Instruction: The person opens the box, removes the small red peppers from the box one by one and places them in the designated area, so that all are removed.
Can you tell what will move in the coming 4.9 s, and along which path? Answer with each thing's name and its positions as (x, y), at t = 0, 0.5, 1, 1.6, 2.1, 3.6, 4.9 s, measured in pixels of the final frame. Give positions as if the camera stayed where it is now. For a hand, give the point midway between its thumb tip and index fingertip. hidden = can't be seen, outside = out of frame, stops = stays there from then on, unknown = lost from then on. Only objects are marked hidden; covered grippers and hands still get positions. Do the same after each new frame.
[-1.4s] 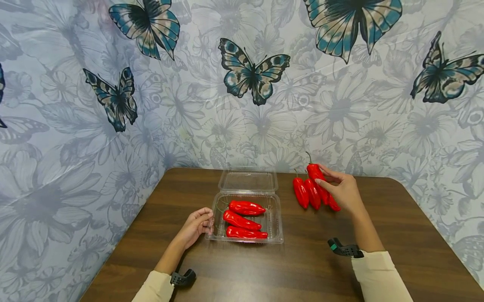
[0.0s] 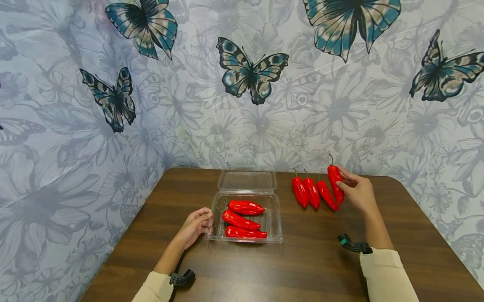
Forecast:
small red pepper: (336, 183) (338, 188) (339, 192) (338, 196) stops
right hand: (340, 174) (343, 179) (342, 184) (341, 189) (340, 190) (348, 178) (307, 174)

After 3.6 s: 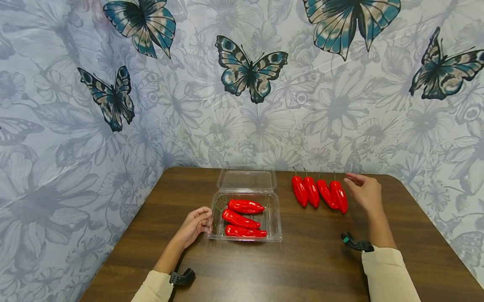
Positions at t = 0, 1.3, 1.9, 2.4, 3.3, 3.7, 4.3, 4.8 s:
right hand: (348, 177) (307, 173) (272, 192) (252, 203) (240, 207) (239, 209) stops

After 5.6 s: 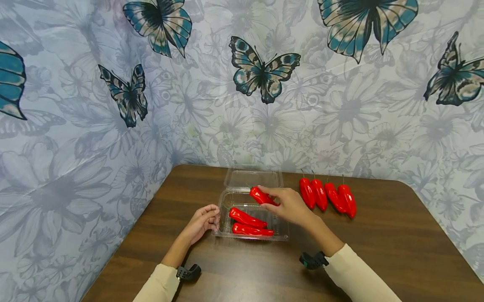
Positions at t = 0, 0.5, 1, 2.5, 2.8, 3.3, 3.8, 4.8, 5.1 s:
small red pepper: (262, 198) (277, 198) (292, 197) (333, 182) (338, 181) (344, 181) (348, 181) (362, 191) (364, 194)
right hand: (261, 199) (275, 199) (290, 199) (332, 182) (339, 181) (345, 180) (348, 180) (362, 185) (364, 187)

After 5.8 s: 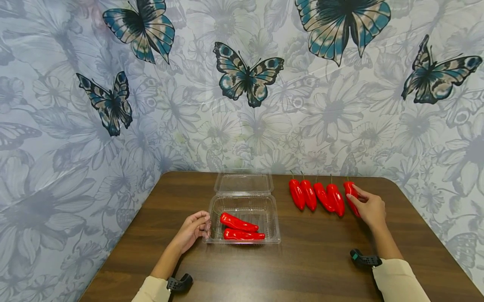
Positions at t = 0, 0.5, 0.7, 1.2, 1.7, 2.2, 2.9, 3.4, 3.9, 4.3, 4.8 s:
right hand: (353, 190) (353, 191) (354, 192) (354, 195) (357, 194) (361, 187) (353, 175) (336, 179) (319, 183) (304, 189) (283, 201)

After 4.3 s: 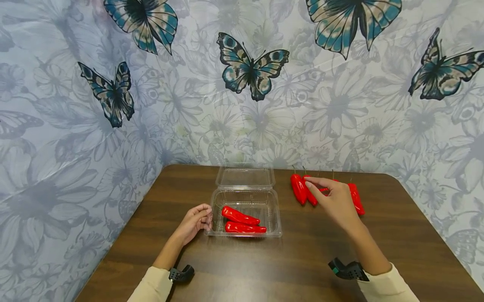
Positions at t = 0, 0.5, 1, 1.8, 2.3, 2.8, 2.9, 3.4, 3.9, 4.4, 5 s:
small red pepper: (239, 216) (239, 216) (239, 216) (239, 216) (239, 216) (237, 216) (237, 216) (239, 216) (240, 215) (242, 210) (247, 204)
right hand: (307, 183) (285, 195) (266, 208) (244, 213) (235, 211) (233, 212) (233, 213) (234, 215) (234, 213) (237, 206) (243, 199)

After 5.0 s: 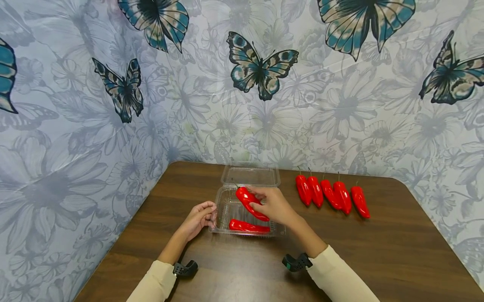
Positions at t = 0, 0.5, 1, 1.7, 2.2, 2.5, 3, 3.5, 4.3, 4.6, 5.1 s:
small red pepper: (251, 203) (261, 202) (275, 200) (295, 190) (312, 182) (322, 179) (340, 178) (354, 179) (364, 187) (368, 189) (377, 196)
right hand: (248, 197) (259, 195) (274, 194) (294, 185) (312, 178) (324, 175) (342, 173) (356, 173) (368, 179) (373, 183) (381, 188)

